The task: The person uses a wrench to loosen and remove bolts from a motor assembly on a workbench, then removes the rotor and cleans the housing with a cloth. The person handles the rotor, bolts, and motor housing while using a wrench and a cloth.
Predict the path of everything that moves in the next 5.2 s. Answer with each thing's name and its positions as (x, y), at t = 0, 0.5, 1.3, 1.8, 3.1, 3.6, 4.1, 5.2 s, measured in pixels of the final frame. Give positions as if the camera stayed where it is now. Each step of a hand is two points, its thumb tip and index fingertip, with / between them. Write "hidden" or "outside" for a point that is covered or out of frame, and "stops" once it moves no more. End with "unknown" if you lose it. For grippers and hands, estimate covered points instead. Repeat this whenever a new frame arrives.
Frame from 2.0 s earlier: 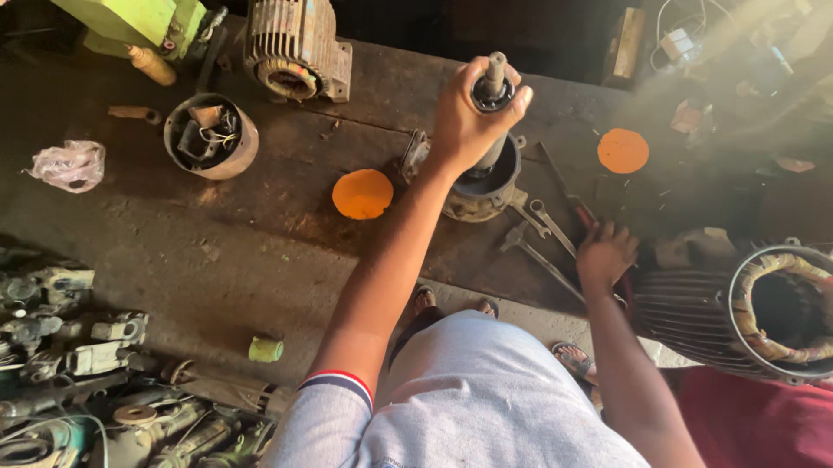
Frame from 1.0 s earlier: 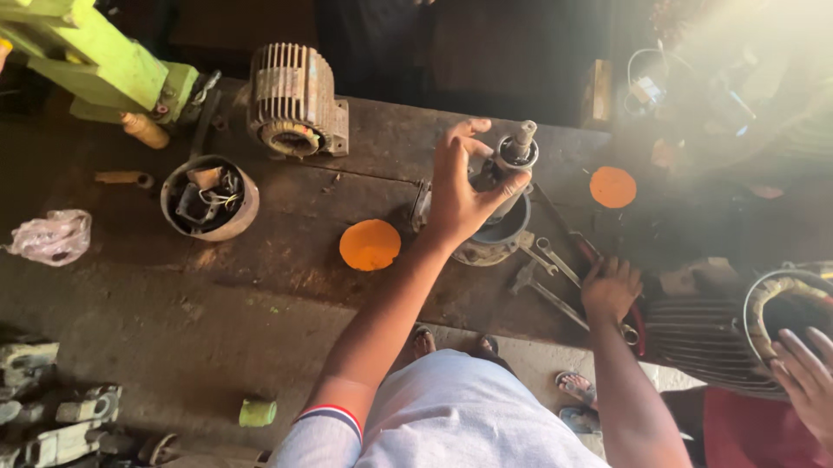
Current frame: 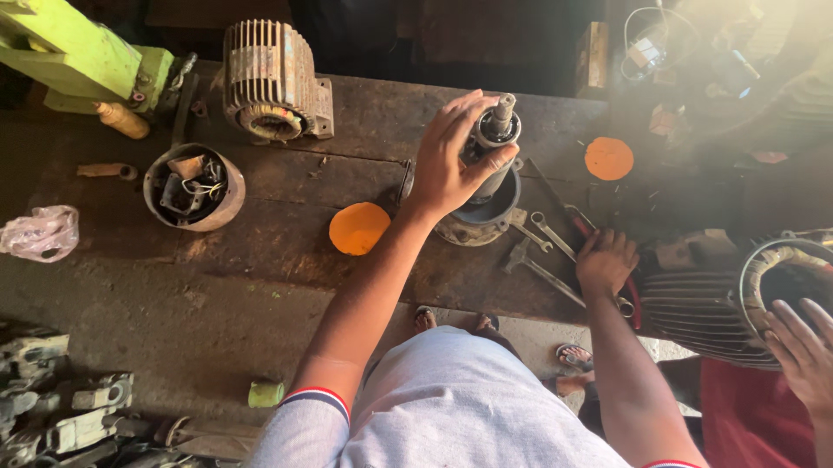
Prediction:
motor rotor and housing assembly: (482, 190) (487, 185) (495, 188) (498, 186) (465, 188) (455, 193) (450, 185) (459, 182)
steel combination wrench: (588, 229) hidden hidden hidden (548, 254) (543, 222) (543, 221) (564, 188)
left hand: (516, 151)/(494, 102) (506, 158)/(479, 120) (524, 152)/(497, 96) (520, 141)/(497, 98) (411, 182)/(390, 159) (424, 229)/(394, 169) (429, 231)/(388, 168) (434, 232)/(398, 177)
right hand: (597, 234)/(604, 234) (600, 234)/(607, 236) (601, 237)/(609, 236) (598, 236)/(606, 236) (545, 247)/(543, 239) (517, 224)/(527, 220) (525, 222)/(531, 210) (543, 181)/(558, 175)

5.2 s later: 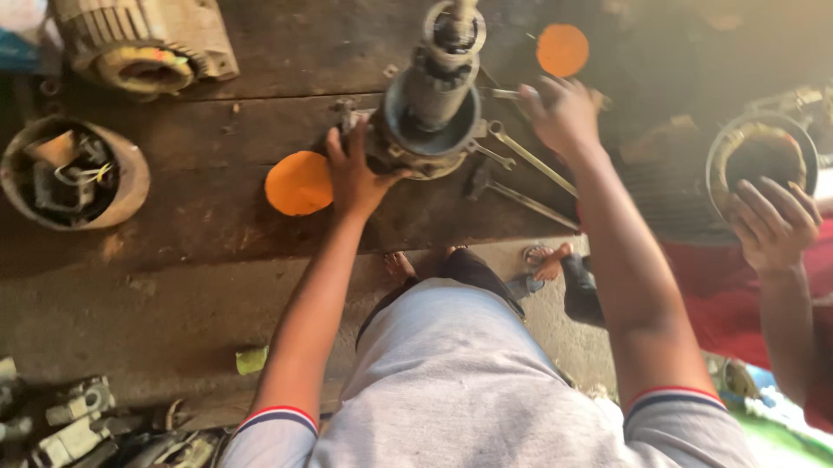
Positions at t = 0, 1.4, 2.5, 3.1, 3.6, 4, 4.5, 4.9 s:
steel combination wrench: (547, 97) (529, 97) (546, 152) (513, 139) (518, 113) (518, 119) (519, 140) (517, 127)
left hand: (411, 176)/(357, 119) (410, 179)/(363, 121) (417, 178)/(362, 126) (409, 195)/(368, 148) (387, 204)/(375, 142) (394, 196)/(371, 142) (392, 193)/(371, 147) (404, 199)/(370, 156)
right hand: (524, 93)/(538, 82) (515, 102)/(537, 93) (536, 144)/(555, 144) (506, 135)/(519, 128) (510, 117)/(514, 109) (496, 126)/(519, 109) (501, 147)/(522, 132) (499, 132)/(519, 115)

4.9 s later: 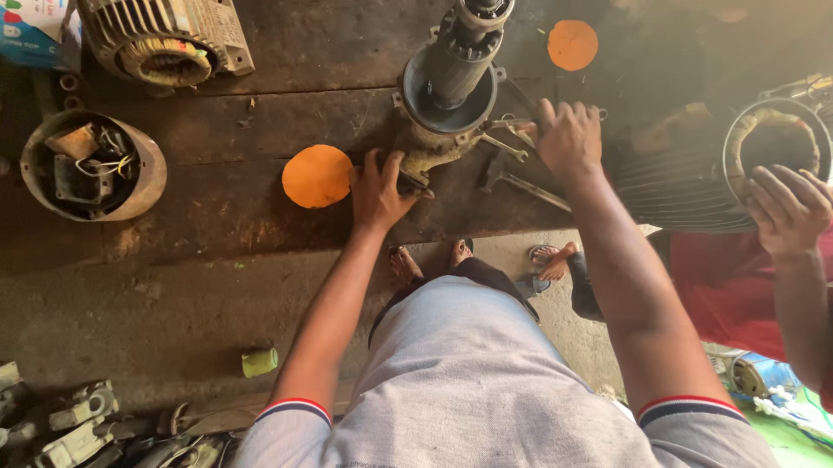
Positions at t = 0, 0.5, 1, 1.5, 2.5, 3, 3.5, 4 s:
steel combination wrench: (544, 121) (541, 145) (546, 124) (543, 117) (542, 143) (517, 115) (519, 119) (533, 137)
right hand: (526, 126)/(546, 109) (519, 136)/(543, 121) (534, 131)/(545, 128) (530, 111)/(547, 105) (533, 137)/(548, 131) (491, 128)/(509, 121) (493, 136)/(509, 113) (515, 143)/(527, 136)

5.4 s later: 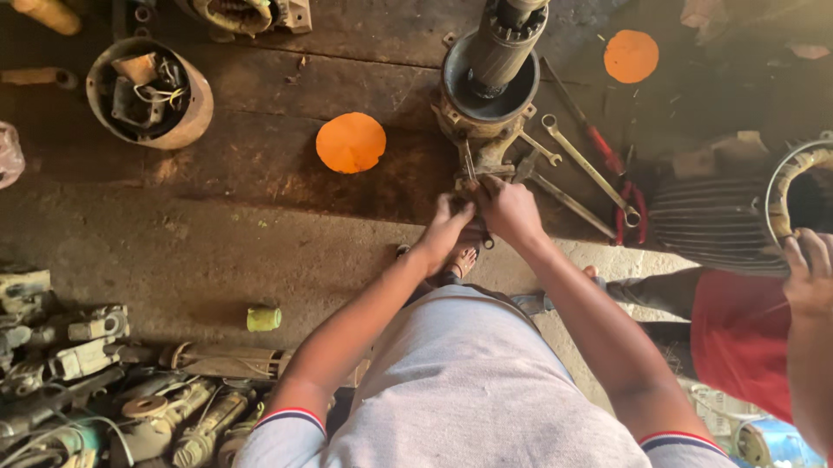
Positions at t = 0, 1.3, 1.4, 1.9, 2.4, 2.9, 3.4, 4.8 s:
motor rotor and housing assembly: (488, 86) (483, 82) (483, 82) (480, 91) (475, 69) (470, 74) (471, 70) (480, 78)
steel combination wrench: (475, 189) (471, 181) (467, 180) (477, 200) (442, 187) (447, 174) (455, 167) (348, 178)
left hand: (471, 204)/(470, 204) (459, 171)/(468, 204) (457, 171)/(467, 205) (489, 207)/(491, 207) (446, 198)/(445, 204) (445, 157)/(449, 174) (451, 149)/(458, 169) (347, 171)/(362, 197)
right hand: (471, 184)/(476, 182) (502, 115)/(517, 109) (502, 114)/(517, 110) (499, 125)/(512, 120) (503, 98)/(509, 93) (500, 100)/(508, 93) (501, 100)/(508, 90) (527, 90)/(535, 96)

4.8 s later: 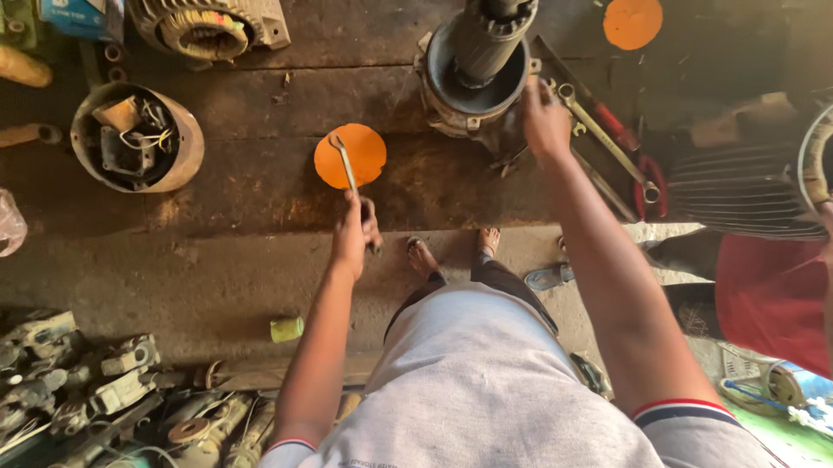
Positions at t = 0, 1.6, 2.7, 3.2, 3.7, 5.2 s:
motor rotor and housing assembly: (476, 73) (556, 80) (510, 52) (496, 45) (500, 65) (517, 51)
steel combination wrench: (354, 192) (415, 172) stops
left hand: (351, 192)/(370, 215) (559, 130)/(553, 67) outside (495, 85)/(474, 25) outside outside
right hand: (528, 80)/(537, 82) outside (642, 103)/(556, 53) outside (692, 131)/(651, 57) (667, 147)/(603, 54)

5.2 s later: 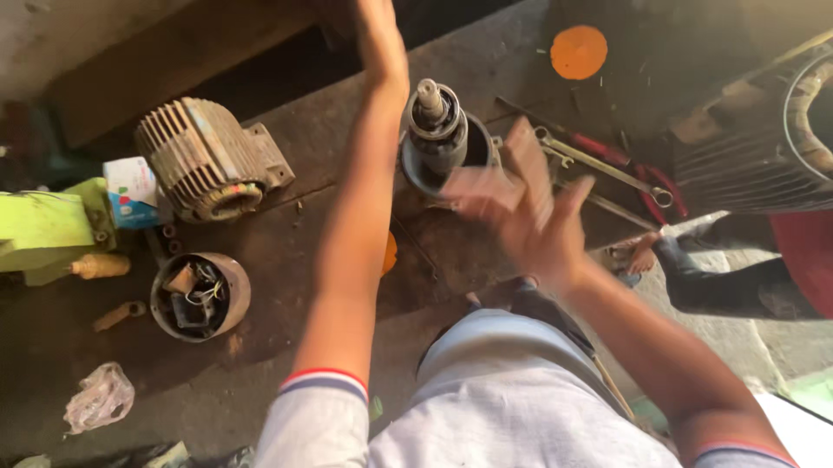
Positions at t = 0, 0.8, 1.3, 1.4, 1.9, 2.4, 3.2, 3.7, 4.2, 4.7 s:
motor rotor and housing assembly: (445, 156) (444, 146) (437, 152) (438, 150) (438, 151) (445, 155) (476, 142) (513, 118) (486, 118) (491, 99)
metal hammer: (609, 208) (609, 208) (609, 208) (609, 208) (609, 208) (609, 208) (609, 208) (627, 175) outside (732, 30)
left hand: outside (451, 120)/(401, 47) (457, 91)/(398, 56) (461, 75)/(423, 56) (445, 78)/(427, 73) (444, 81)/(427, 77) (460, 63)/(445, 57) (482, 44)/(445, 33) outside/(415, 7) outside
right hand: (579, 205)/(508, 141) (677, 175)/(610, 136) (625, 179)/(550, 181) (618, 182)/(547, 187) (619, 190)/(552, 201) (616, 182)/(552, 198) (631, 168)/(571, 191) (581, 197)/(581, 175) (687, 55)/(644, 80) (596, 71)/(571, 106)

